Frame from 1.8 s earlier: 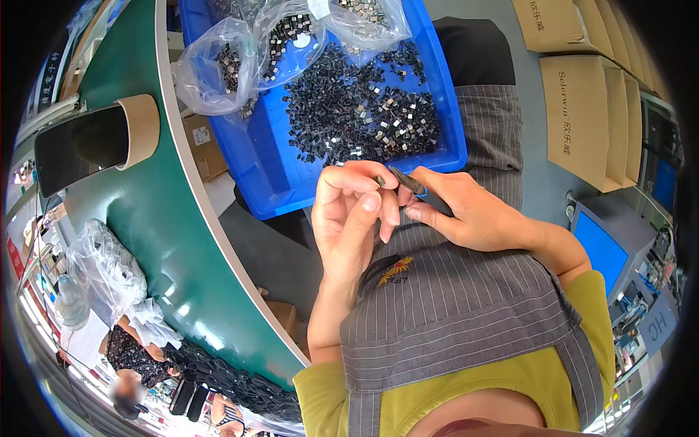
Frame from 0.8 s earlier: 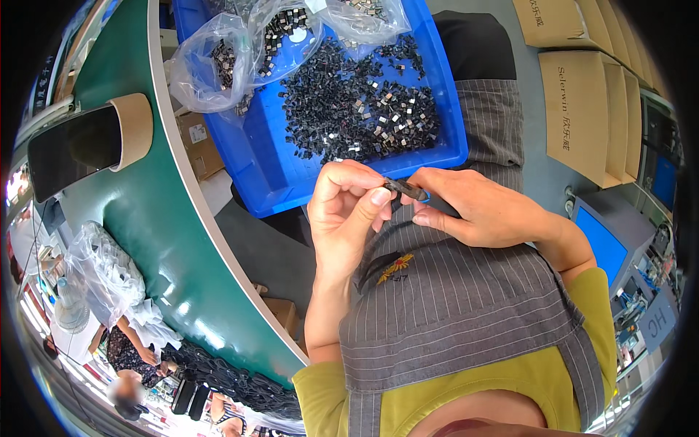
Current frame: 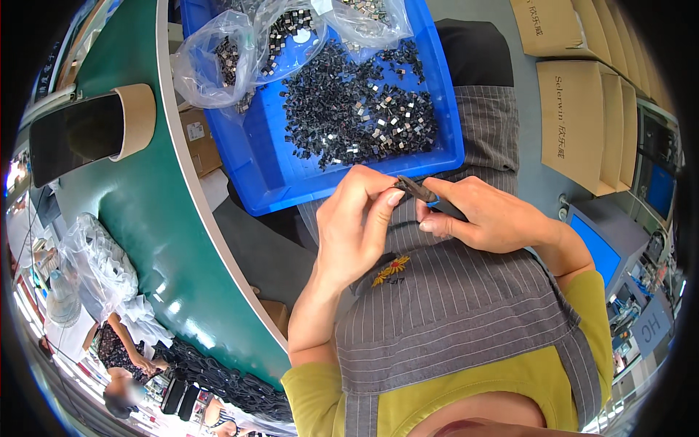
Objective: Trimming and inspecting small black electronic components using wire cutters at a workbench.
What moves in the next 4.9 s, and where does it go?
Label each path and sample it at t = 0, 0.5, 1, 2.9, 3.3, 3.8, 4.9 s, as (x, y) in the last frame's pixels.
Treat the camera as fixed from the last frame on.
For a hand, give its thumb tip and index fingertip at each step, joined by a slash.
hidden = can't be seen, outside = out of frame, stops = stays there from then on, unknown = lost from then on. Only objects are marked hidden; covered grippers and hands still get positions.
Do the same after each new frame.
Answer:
wire cutters with black and blue handles: (433, 199) (439, 204) (438, 203) (439, 181) (430, 180) (433, 191) (430, 180)
small black and silver connector: (399, 186) (405, 198) (408, 197) (396, 183) (391, 184) (389, 188) (384, 188)
left hand: (397, 190)/(390, 185) (400, 197)/(396, 195) (403, 194)/(395, 196) (387, 169)/(393, 172) (384, 166)/(387, 169) (373, 166)/(386, 163) (368, 178)/(374, 164)
right hand: (423, 220)/(429, 205) (433, 229)/(429, 203) (434, 229)/(427, 202) (460, 166)/(437, 141) (458, 167)/(439, 140) (450, 201)/(440, 183) (453, 166)/(420, 132)

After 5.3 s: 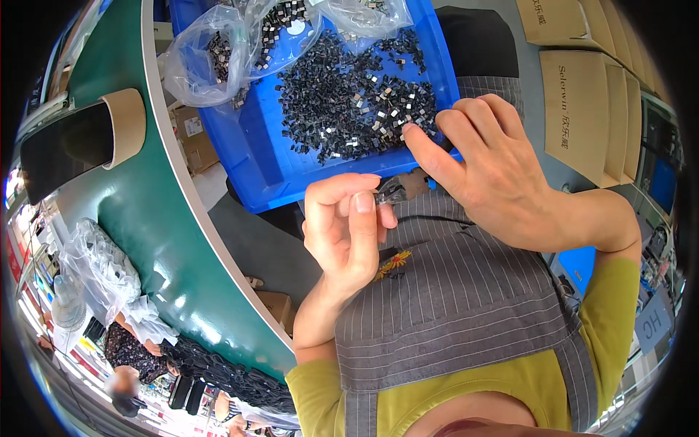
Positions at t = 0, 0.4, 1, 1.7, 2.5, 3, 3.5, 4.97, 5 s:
wire cutters with black and blue handles: (429, 181) (432, 182) (428, 184) (414, 181) (409, 192) (407, 192) (408, 191) (406, 182) (412, 185)
small black and silver connector: (379, 197) (382, 198) (385, 194) (347, 205) (361, 205) (362, 207) (368, 201) (357, 173) (357, 176)
left hand: (362, 187)/(365, 172) (367, 191)/(368, 177) (372, 188)/(373, 175) (324, 193)/(329, 180) (342, 204)/(340, 192) (347, 211)/(339, 196) (352, 198)/(345, 188) (337, 179)/(352, 156) (338, 181)/(351, 156)
right hand: (454, 161)/(416, 128) (455, 161)/(419, 128) (450, 168)/(431, 143) (430, 165)/(413, 146) (429, 161)/(402, 131) (428, 155)/(399, 128) (435, 161)/(417, 138) (409, 198)/(400, 171) (410, 206)/(399, 180)

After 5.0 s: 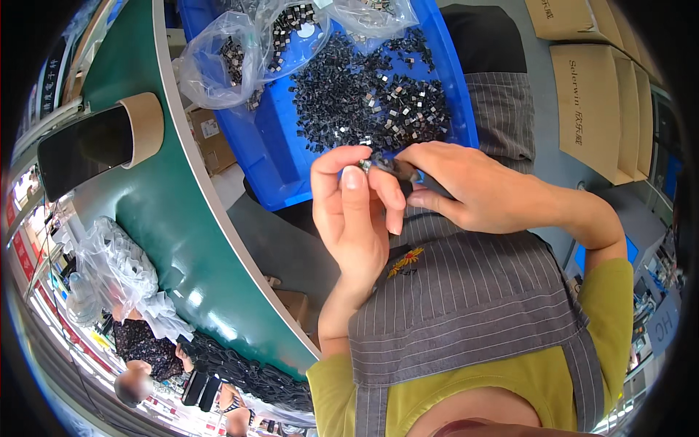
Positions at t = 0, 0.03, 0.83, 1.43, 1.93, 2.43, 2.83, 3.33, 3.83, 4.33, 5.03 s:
wire cutters with black and blue handles: (416, 175) (421, 178) (439, 177) (435, 185) (435, 197) (434, 193) (440, 183) (431, 193) (434, 208) (417, 221) (420, 213)
small black and silver connector: (366, 165) (365, 168) (380, 193) (388, 198) (387, 195) (384, 197) (383, 202) (388, 207) (387, 214) (376, 223) (381, 206)
left hand: (346, 171)/(361, 149) (347, 173)/(360, 149) (376, 206)/(369, 171) (389, 208)/(377, 175) (377, 203)/(380, 176) (377, 208)/(374, 177) (369, 209)/(378, 179) (383, 200)/(388, 178) (378, 208)/(388, 185) (369, 225)/(355, 191) (381, 209)/(386, 187)
right hand: (419, 191)/(409, 165) (420, 199)/(409, 173) (460, 172)/(423, 143) (458, 179)/(426, 150) (431, 213)/(425, 189) (434, 198)/(426, 179) (448, 184)/(429, 159) (446, 175)/(418, 151) (455, 198)/(442, 188) (420, 243)/(407, 221) (418, 240)/(411, 220)

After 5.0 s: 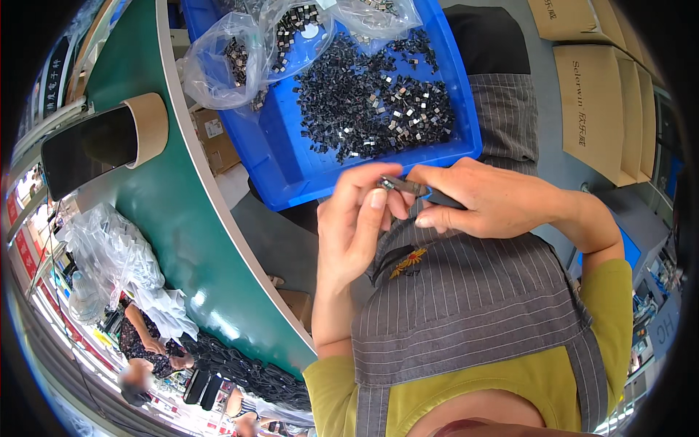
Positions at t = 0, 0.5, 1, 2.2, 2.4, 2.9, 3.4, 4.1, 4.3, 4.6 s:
wire cutters with black and blue handles: (426, 192) (427, 177) (427, 162) (428, 136) (427, 150) (435, 172) (467, 192) (447, 139) (443, 146) (432, 142)
small black and silver connector: (384, 184) (389, 168) (392, 161) (391, 172) (390, 170) (391, 171) (366, 46) hidden hidden hidden
left hand: (384, 186)/(390, 164) (383, 172)/(384, 164) (375, 162)/(375, 134) (376, 169)/(377, 160) (375, 167)/(375, 154) (379, 174)/(377, 157) (359, 46)/(360, 43) (307, 33)/(294, 32) (302, 32)/(293, 32) (363, 116)/(363, 107)
right hand: (423, 220)/(417, 200) (423, 205)/(417, 189) (418, 190)/(410, 188) (411, 166)/(401, 165) (417, 174)/(408, 174) (425, 183)/(420, 193) (445, 217)/(439, 199) (430, 157)/(436, 153) (428, 164)/(434, 158) (423, 152)/(424, 132)

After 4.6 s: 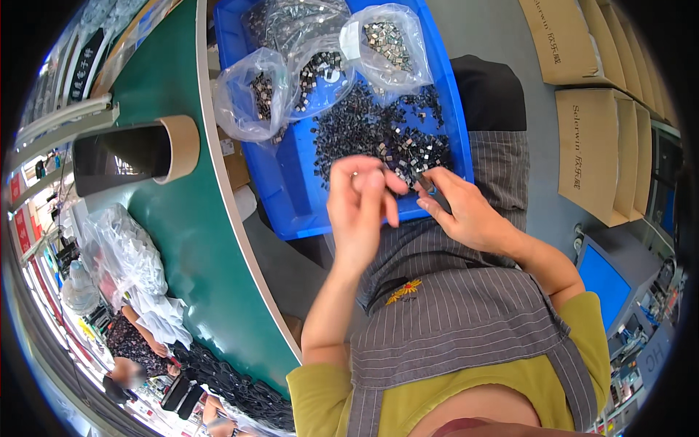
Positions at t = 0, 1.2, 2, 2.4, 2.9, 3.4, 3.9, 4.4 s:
wire cutters with black and blue handles: (431, 191) (428, 222) (432, 214) (432, 211) (431, 206) (434, 216) (433, 220) (432, 222)
small black and silver connector: (356, 174) (400, 219) (406, 206) (408, 206) (407, 201) (408, 210) (404, 219) (406, 219)
left hand: (377, 169)/(377, 160) (400, 225)/(393, 209) (407, 214)/(399, 200) (408, 214)/(399, 202) (408, 209)/(397, 195) (399, 205)/(414, 181) (392, 216)/(414, 202) (393, 215)/(415, 204)
right hand: (422, 199)/(425, 182) (419, 235)/(411, 202) (419, 227)/(420, 202) (423, 224)/(419, 197) (424, 214)/(417, 188) (430, 227)/(428, 206) (426, 233)/(424, 213) (424, 236)/(429, 219)

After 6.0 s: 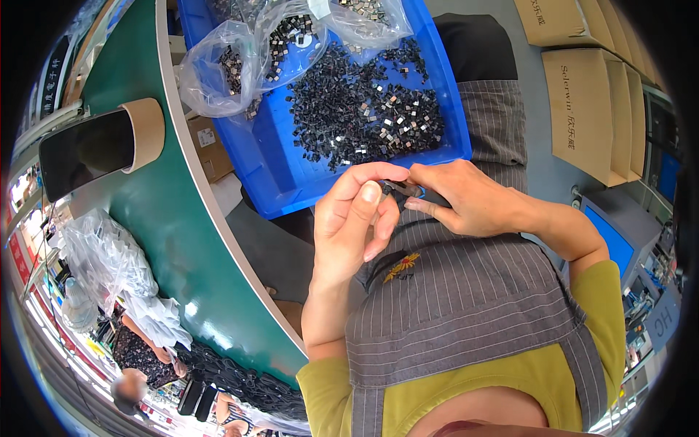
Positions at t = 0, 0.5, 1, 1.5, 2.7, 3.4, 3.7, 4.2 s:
wire cutters with black and blue handles: (419, 192) (412, 187) (398, 164) (405, 201) (412, 200) (419, 199) (422, 203) (424, 202)
small black and silver connector: (383, 187) (387, 187) (359, 155) (358, 198) (375, 191) (384, 191) (386, 199) (392, 198)
left hand: (370, 178)/(399, 169) (384, 188)/(393, 167) (356, 158)/(352, 134) (338, 199)/(342, 188) (368, 189)/(357, 182) (379, 193)/(371, 184) (380, 198)/(374, 190) (386, 198)/(381, 194)
right hand: (410, 208)/(415, 187) (404, 204)/(409, 183) (393, 179)/(399, 183) (401, 218)/(401, 201) (408, 225)/(407, 203) (412, 222)/(419, 207) (419, 224)/(422, 199) (422, 225)/(423, 199)

